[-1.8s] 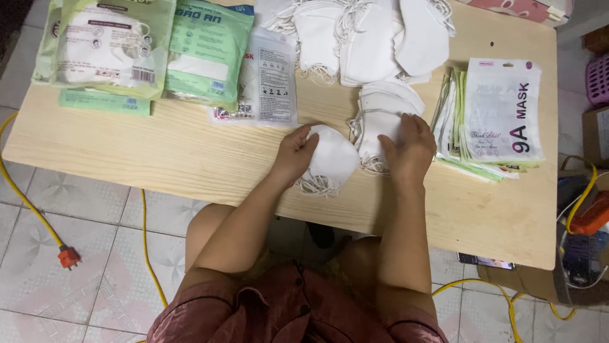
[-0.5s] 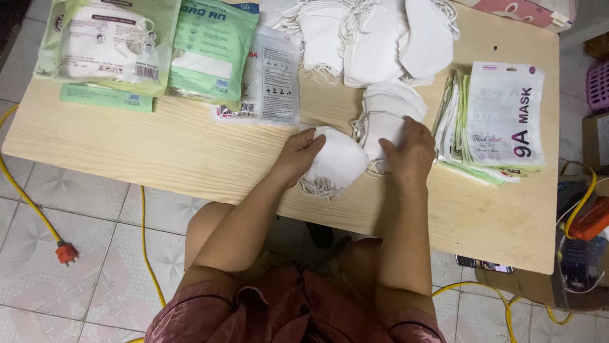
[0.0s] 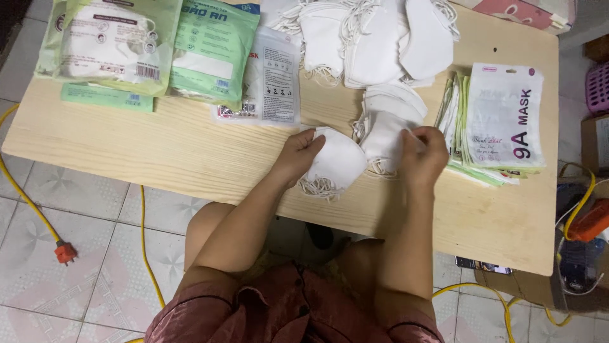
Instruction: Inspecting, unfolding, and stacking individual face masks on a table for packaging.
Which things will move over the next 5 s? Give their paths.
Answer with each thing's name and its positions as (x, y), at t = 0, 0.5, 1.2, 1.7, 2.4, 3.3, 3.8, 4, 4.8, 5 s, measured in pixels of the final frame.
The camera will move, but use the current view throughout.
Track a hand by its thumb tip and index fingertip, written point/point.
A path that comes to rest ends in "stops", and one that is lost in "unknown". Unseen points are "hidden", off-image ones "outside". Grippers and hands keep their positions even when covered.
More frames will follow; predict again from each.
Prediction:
white face mask: (388, 139) (344, 158) (341, 158) (340, 158) hidden hidden hidden hidden hidden hidden
white face mask: hidden hidden (384, 135) (384, 137) (357, 159) (338, 161) (338, 158) (338, 158) hidden hidden
white face mask: hidden hidden hidden hidden hidden hidden (385, 136) (384, 136) (340, 157) (338, 158)
left hand: (323, 137)/(331, 136) (322, 132)/(332, 137) (326, 136)/(332, 140) (327, 135)/(333, 138) (323, 136)/(331, 138) (328, 140)/(333, 139) (318, 150)/(321, 117) (322, 148)/(333, 142) (326, 136)/(331, 139) (325, 138)/(329, 139)
right hand: (404, 132)/(412, 134) (359, 143)/(368, 139) (383, 137)/(405, 119) (401, 132)/(407, 132) (370, 140)/(376, 137) (357, 137)/(360, 133) (392, 140)/(411, 122) (405, 130)/(411, 130) (373, 133)/(382, 126) (384, 134)/(405, 116)

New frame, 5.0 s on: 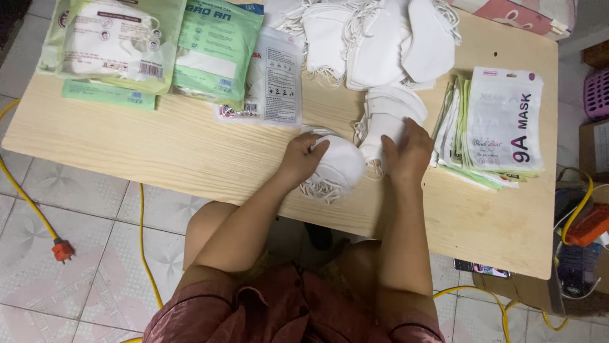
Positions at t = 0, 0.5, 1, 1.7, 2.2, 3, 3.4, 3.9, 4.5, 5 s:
white face mask: (383, 135) (382, 137) (354, 161) (346, 159) (342, 159) hidden hidden hidden hidden hidden
white face mask: hidden hidden hidden (385, 138) (389, 136) (344, 161) (342, 159) (341, 160) hidden hidden
white face mask: hidden hidden hidden hidden hidden hidden (384, 139) (396, 145) (343, 163) (339, 146)
left hand: (327, 140)/(330, 141) (331, 137)/(337, 130) (325, 139)/(334, 140) (327, 137)/(336, 139) (326, 139)/(335, 134) (329, 138)/(335, 137) (325, 150)/(333, 123) (331, 144)/(336, 145) (329, 142)/(330, 147) (317, 128)/(326, 126)
right hand: (385, 137)/(407, 120) (397, 129)/(403, 127) (368, 148)/(378, 137) (387, 143)/(410, 121) (416, 127)/(419, 129) (381, 133)/(385, 129) (393, 137)/(406, 129) (423, 134)/(430, 132) (386, 135)/(391, 130) (392, 164)/(408, 148)

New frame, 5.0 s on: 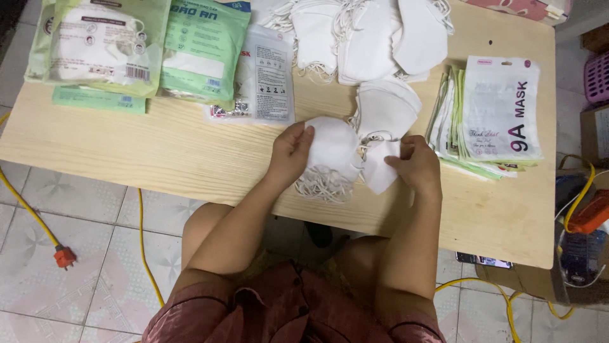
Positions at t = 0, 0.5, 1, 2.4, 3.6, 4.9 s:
stack of white face masks: (329, 160) (328, 164) (339, 171) (337, 162) (333, 163) (340, 164)
white face mask: (381, 165) (375, 178) (351, 173) (343, 151) hidden hidden
white face mask: (385, 111) (385, 111) (385, 111) (379, 117) (345, 146) (343, 155)
left hand: (309, 127)/(318, 124) (318, 132)/(327, 130) (336, 152)/(348, 154) (317, 135)/(323, 131) (318, 127)/(330, 124) (323, 141)/(321, 118)
right hand: (388, 160)/(404, 142) (379, 162)/(383, 157) (351, 156)/(356, 148) (401, 114)/(407, 111) (366, 134)/(372, 133) (389, 126)/(422, 100)

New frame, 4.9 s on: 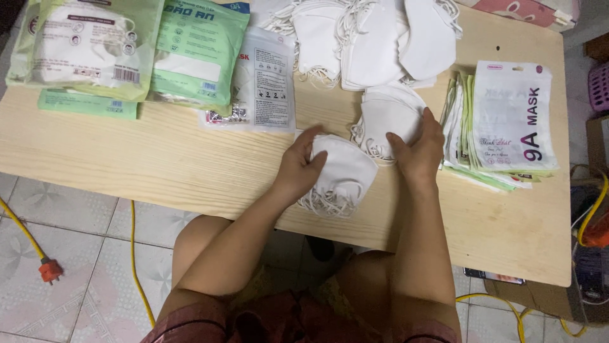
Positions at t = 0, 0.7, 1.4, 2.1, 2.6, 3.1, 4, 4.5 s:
white face mask: (386, 122) (388, 123) (346, 161) (347, 164) hidden hidden hidden hidden
white face mask: hidden hidden hidden (387, 117) (393, 137) (349, 159) (347, 162) hidden
white face mask: hidden hidden hidden hidden hidden (389, 111) (389, 118) (358, 159)
left hand: (322, 152)/(321, 128) (324, 157)/(335, 147) (322, 143)/(328, 141) (324, 148)/(326, 139) (318, 141)/(329, 138) (319, 139)/(331, 140) (322, 142)/(331, 145) (322, 140)/(331, 148)
right hand: (392, 136)/(427, 109) (396, 138)/(425, 109) (369, 146)/(373, 143) (392, 135)/(415, 114) (420, 131)/(427, 129) (387, 134)/(387, 133) (423, 120)/(427, 119) (390, 144)/(396, 140)

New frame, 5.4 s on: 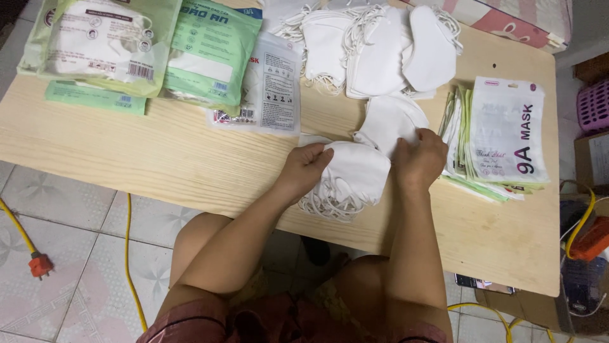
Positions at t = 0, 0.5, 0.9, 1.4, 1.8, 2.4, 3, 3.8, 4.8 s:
white face mask: (390, 124) (389, 124) (413, 140) (356, 166) (355, 165) (355, 166) hidden hidden hidden
white face mask: hidden hidden hidden (392, 120) (392, 120) (391, 126) (367, 164) (355, 162) hidden
white face mask: hidden hidden hidden hidden hidden hidden (393, 115) (390, 123) (361, 161)
left hand: (332, 147)/(338, 154) (331, 148)/(338, 155) (327, 150)/(332, 158) (329, 154)/(333, 153) (330, 161)/(334, 138) (327, 163)/(339, 154) (343, 153)/(339, 161) (335, 149)/(343, 143) (335, 146)/(340, 153)
right hand: (403, 142)/(419, 132) (412, 134)/(415, 134) (441, 142)/(448, 144) (386, 148)/(390, 149) (397, 144)/(424, 125) (411, 136)/(416, 137) (397, 148)/(399, 144) (397, 142)/(414, 132) (387, 147)/(389, 146)

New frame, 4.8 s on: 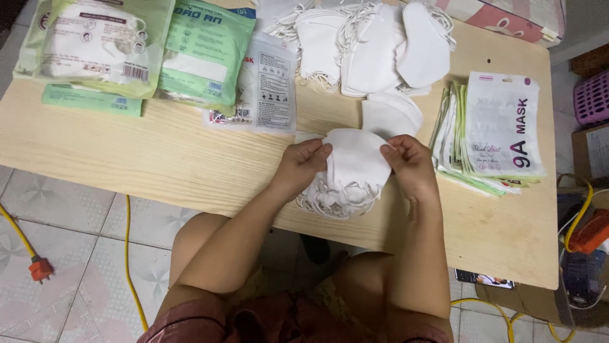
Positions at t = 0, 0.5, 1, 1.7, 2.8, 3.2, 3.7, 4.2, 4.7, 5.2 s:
stack of white face masks: (343, 184) (337, 179) (350, 157) (402, 128) (403, 123) stops
white face mask: (357, 160) (318, 121) (317, 115) (336, 156) hidden hidden hidden hidden hidden hidden
white face mask: hidden hidden hidden (393, 136) (349, 164) (343, 161) (344, 165) (343, 167) (338, 162) hidden
white face mask: hidden hidden hidden hidden (411, 141) (411, 141) (411, 141) (410, 138) (433, 144) (382, 176)
left hand: (331, 146)/(336, 152) (290, 127)/(298, 134) (297, 115)/(297, 106) (321, 140)/(313, 156) (331, 142)/(339, 139) (326, 142)/(335, 138) (327, 144)/(335, 142) (327, 144)/(336, 144) (324, 143)/(332, 140) (332, 145)/(339, 144)
right hand: (383, 145)/(385, 144) (350, 172)/(360, 142) (350, 160)/(370, 124) (408, 132)/(413, 128) (352, 152)/(358, 149) (402, 137)/(413, 127) (393, 147)/(411, 133) (393, 141)/(410, 137) (427, 137)/(428, 132) (367, 158)/(370, 157)

